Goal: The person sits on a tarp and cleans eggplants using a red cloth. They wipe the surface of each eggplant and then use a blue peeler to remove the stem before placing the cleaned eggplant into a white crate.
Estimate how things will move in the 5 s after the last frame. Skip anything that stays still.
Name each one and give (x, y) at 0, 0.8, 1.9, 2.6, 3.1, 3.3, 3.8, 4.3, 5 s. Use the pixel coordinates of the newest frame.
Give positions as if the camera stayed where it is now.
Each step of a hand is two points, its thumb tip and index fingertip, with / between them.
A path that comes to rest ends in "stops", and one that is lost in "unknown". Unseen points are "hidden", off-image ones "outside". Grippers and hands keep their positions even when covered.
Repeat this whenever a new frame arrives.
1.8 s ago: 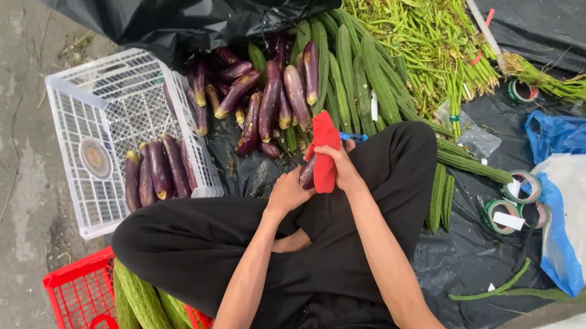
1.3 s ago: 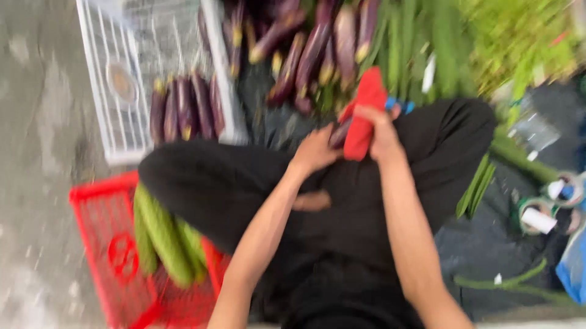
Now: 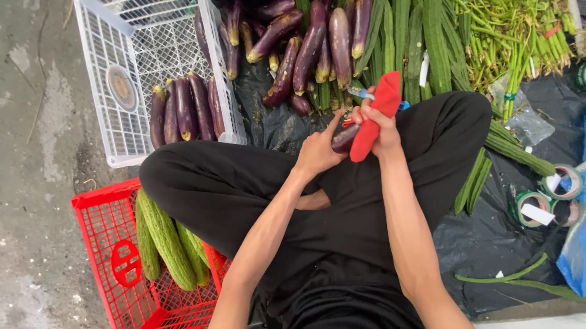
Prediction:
red cloth: (377, 114) (369, 114) (364, 119) (355, 129) (341, 147) (341, 134) (342, 139) (323, 145) (318, 148)
long glossy purple eggplant: (348, 136) (337, 127) (334, 130) (316, 116) (290, 133) (291, 131) (327, 126) (311, 131) (302, 134)
purple eggplant with yellow stem: (275, 35) (275, 35) (275, 35) (275, 35) (275, 35) (275, 35) (275, 35) (275, 35) (265, 55)
left hand: (346, 156)/(339, 114) (345, 134)/(335, 138) (341, 136)/(333, 144) (301, 109)/(290, 99) (272, 125)/(284, 108) (282, 123)/(294, 113) (323, 118)/(320, 104) (241, 66)/(225, 44) (255, 101)/(247, 62)
right hand: (364, 108)/(370, 92) (369, 93)/(386, 103) (368, 95)/(386, 104) (354, 109)/(381, 112) (379, 121)/(386, 121) (355, 125)/(335, 109) (319, 160)/(328, 138) (303, 152)/(319, 138) (297, 154)/(311, 136)

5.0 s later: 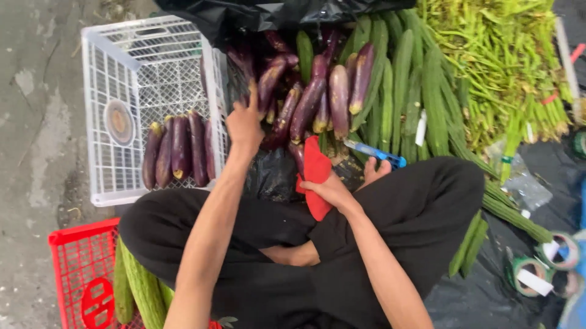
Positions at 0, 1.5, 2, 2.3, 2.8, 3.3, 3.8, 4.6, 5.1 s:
red cloth: (316, 176) (317, 166) (319, 166) (319, 165) (315, 166) (325, 161) (353, 155) (358, 171) (351, 172)
long glossy purple eggplant: (300, 162) (302, 149) (303, 149) (303, 149) (298, 148) (308, 144) (349, 144) (339, 164) (328, 172)
purple eggplant with yellow stem: (270, 84) (254, 92) stops
left hand: (257, 123)/(251, 86) (242, 105)/(192, 69) (224, 129)/(223, 113) (223, 111)/(214, 89) (270, 122)/(260, 97) (306, 142)/(302, 138) (328, 160)/(330, 155) (338, 172)/(316, 191) (324, 197)/(318, 164)
right hand: (294, 182)/(310, 163) (302, 173)/(308, 162) (297, 174)/(311, 156) (295, 172)/(312, 153) (302, 177)/(306, 161) (342, 150)/(320, 139) (349, 143)/(357, 134) (378, 149)/(371, 130) (354, 148)/(350, 135)

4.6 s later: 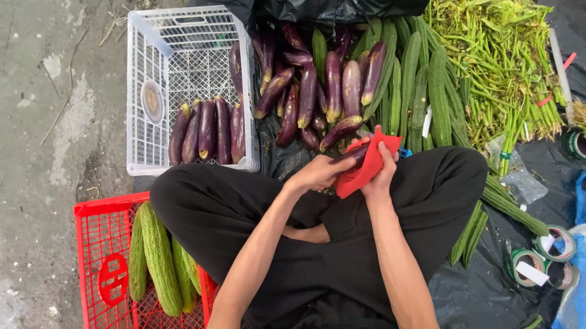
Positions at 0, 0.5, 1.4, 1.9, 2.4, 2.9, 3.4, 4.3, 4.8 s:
red cloth: (368, 164) (363, 165) (372, 154) (335, 160) (364, 146) (355, 154) (373, 154) (326, 168) (355, 164)
long glossy purple eggplant: (352, 156) (340, 165) (332, 157) (330, 187) (324, 155) (321, 174) (325, 176) (313, 147) (333, 176)
left hand: (352, 162)/(331, 179) (337, 186)/(331, 159) (331, 146)/(333, 136) (333, 185)/(335, 181) (327, 150)/(332, 142) (333, 156)/(331, 161) (335, 160)/(334, 168) (306, 139)/(307, 131) (334, 161)/(335, 157)
right hand: (387, 143)/(380, 127) (365, 142)/(361, 131) (400, 139)/(388, 141) (382, 159)/(383, 144) (372, 145)/(368, 136) (337, 148)/(349, 141) (358, 143)/(379, 148) (316, 175)/(317, 166) (346, 155)/(368, 135)

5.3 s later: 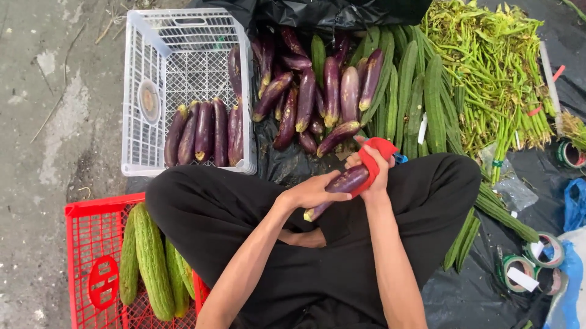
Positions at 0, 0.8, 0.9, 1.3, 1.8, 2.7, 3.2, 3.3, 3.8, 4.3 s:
red cloth: (374, 162) (329, 177) (329, 177) (329, 177) (329, 177) (313, 177) (324, 182) (326, 183) (331, 187) (331, 187)
long glossy purple eggplant: (338, 189) (314, 142) (305, 121) (237, 44) (221, 73) (222, 80) stops
curved dark purple eggplant: (338, 137) (338, 137) (338, 137) (338, 137) (338, 137) (338, 137) (338, 137) (340, 143) (343, 146) (353, 157)
left hand: (355, 200)/(342, 177) (332, 154)/(312, 134) (329, 135)/(302, 113) (249, 50)/(227, 30) (225, 87)/(220, 81) (273, 111)/(258, 80) (309, 176)/(306, 174) (308, 169)/(306, 164) (322, 172)/(320, 173) (339, 166)/(340, 145)
right hand: (375, 149)/(359, 137) (336, 165)/(342, 140) (324, 159)/(330, 133) (257, 72)/(250, 52) (233, 102)/(236, 106) (315, 185)/(311, 175) (330, 151)/(342, 147) (332, 145)/(343, 142) (339, 141)/(352, 142) (351, 146)/(349, 138)

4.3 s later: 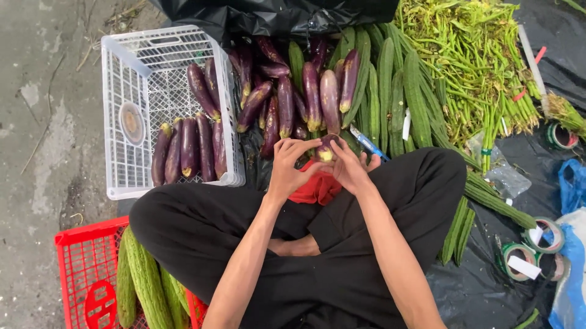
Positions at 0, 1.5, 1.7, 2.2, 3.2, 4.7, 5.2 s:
curved dark purple eggplant: (327, 150) (296, 149) (297, 150) (300, 156) (297, 155) (299, 156) (295, 154)
blue peeler: (368, 144) (367, 134) (350, 144) (337, 161) (338, 156) (331, 159) (349, 147)
left hand: (323, 162)/(321, 141) (313, 150)/(305, 157) (314, 146)/(308, 146) (313, 163)/(300, 158) (311, 158)/(304, 154) (304, 166)/(312, 145) (304, 160)/(305, 149)
right hand: (335, 142)/(333, 134) (361, 134)/(358, 126) (346, 139)/(350, 117) (311, 163)/(313, 150) (312, 157)/(320, 148) (305, 163)/(312, 155) (330, 139)/(335, 137)

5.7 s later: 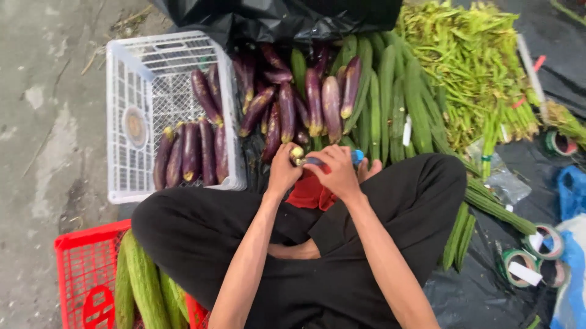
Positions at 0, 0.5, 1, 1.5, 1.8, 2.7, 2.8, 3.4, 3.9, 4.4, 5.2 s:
blue peeler: (330, 160) (331, 157) (330, 155) (330, 157) (358, 140) (346, 146) (352, 140) (337, 160) (336, 162) (336, 160) (329, 163)
left hand: (305, 163)/(301, 152) (304, 165)/(302, 153) (303, 161)/(302, 150) (303, 164)/(302, 152) (303, 163)/(301, 153) (304, 168)/(302, 160) (304, 169)/(303, 161) (310, 169)/(315, 151) (304, 166)/(313, 153) (305, 170)/(314, 157) (307, 171)/(312, 159)
right hand: (304, 164)/(308, 155) (305, 163)/(309, 154) (304, 161)/(309, 152) (304, 163)/(310, 154) (341, 135)/(346, 134) (326, 139)/(329, 138) (334, 135)/(341, 130) (310, 167)/(317, 159) (309, 161)/(318, 156) (310, 165)/(319, 157) (303, 169)/(313, 162)

